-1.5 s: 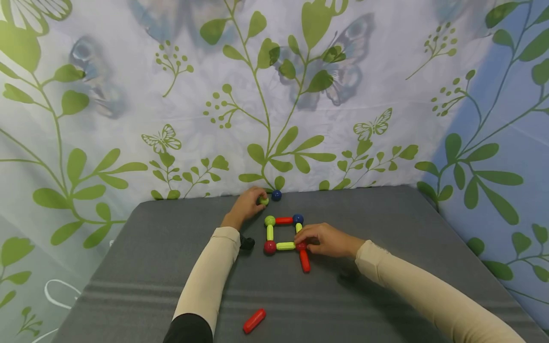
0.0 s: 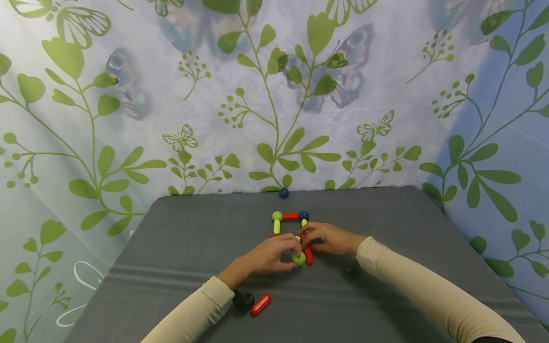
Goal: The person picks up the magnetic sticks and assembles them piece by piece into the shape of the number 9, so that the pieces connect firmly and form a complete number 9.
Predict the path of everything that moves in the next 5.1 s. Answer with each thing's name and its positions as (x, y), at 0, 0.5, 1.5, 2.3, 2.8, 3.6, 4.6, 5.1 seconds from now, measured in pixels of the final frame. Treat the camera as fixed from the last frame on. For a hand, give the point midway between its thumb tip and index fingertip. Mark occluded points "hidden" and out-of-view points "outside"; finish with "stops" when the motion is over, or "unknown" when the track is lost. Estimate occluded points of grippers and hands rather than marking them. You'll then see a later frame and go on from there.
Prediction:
lime green magnetic ball: (298, 258) (301, 263) (302, 269) (307, 270) stops
left hand: (302, 264) (304, 269) (305, 275) (310, 278) (310, 277) (312, 274) (274, 308) (273, 302)
right hand: (311, 251) (311, 252) (311, 251) (312, 251) (312, 250) (312, 250) (311, 276) (311, 275)

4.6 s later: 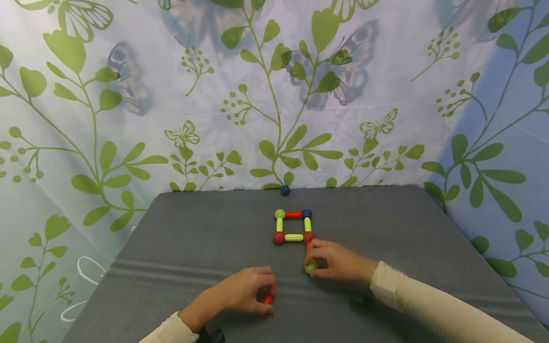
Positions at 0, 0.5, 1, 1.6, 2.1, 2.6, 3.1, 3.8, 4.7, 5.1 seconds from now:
red magnetic stick: (268, 303) (267, 298) (290, 268) (298, 271) (298, 268) stops
left hand: (276, 306) (274, 300) (297, 273) (304, 274) (304, 273) (304, 273) (282, 221) (282, 184) (289, 192) (283, 191)

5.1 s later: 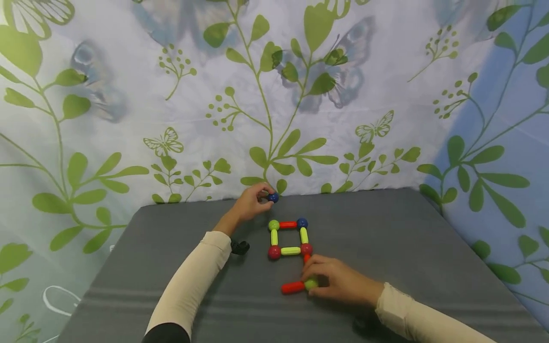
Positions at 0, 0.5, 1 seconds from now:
dark blue magnetic ball: (274, 198) (267, 246) (274, 285)
left hand: (277, 200) (271, 248) (278, 283)

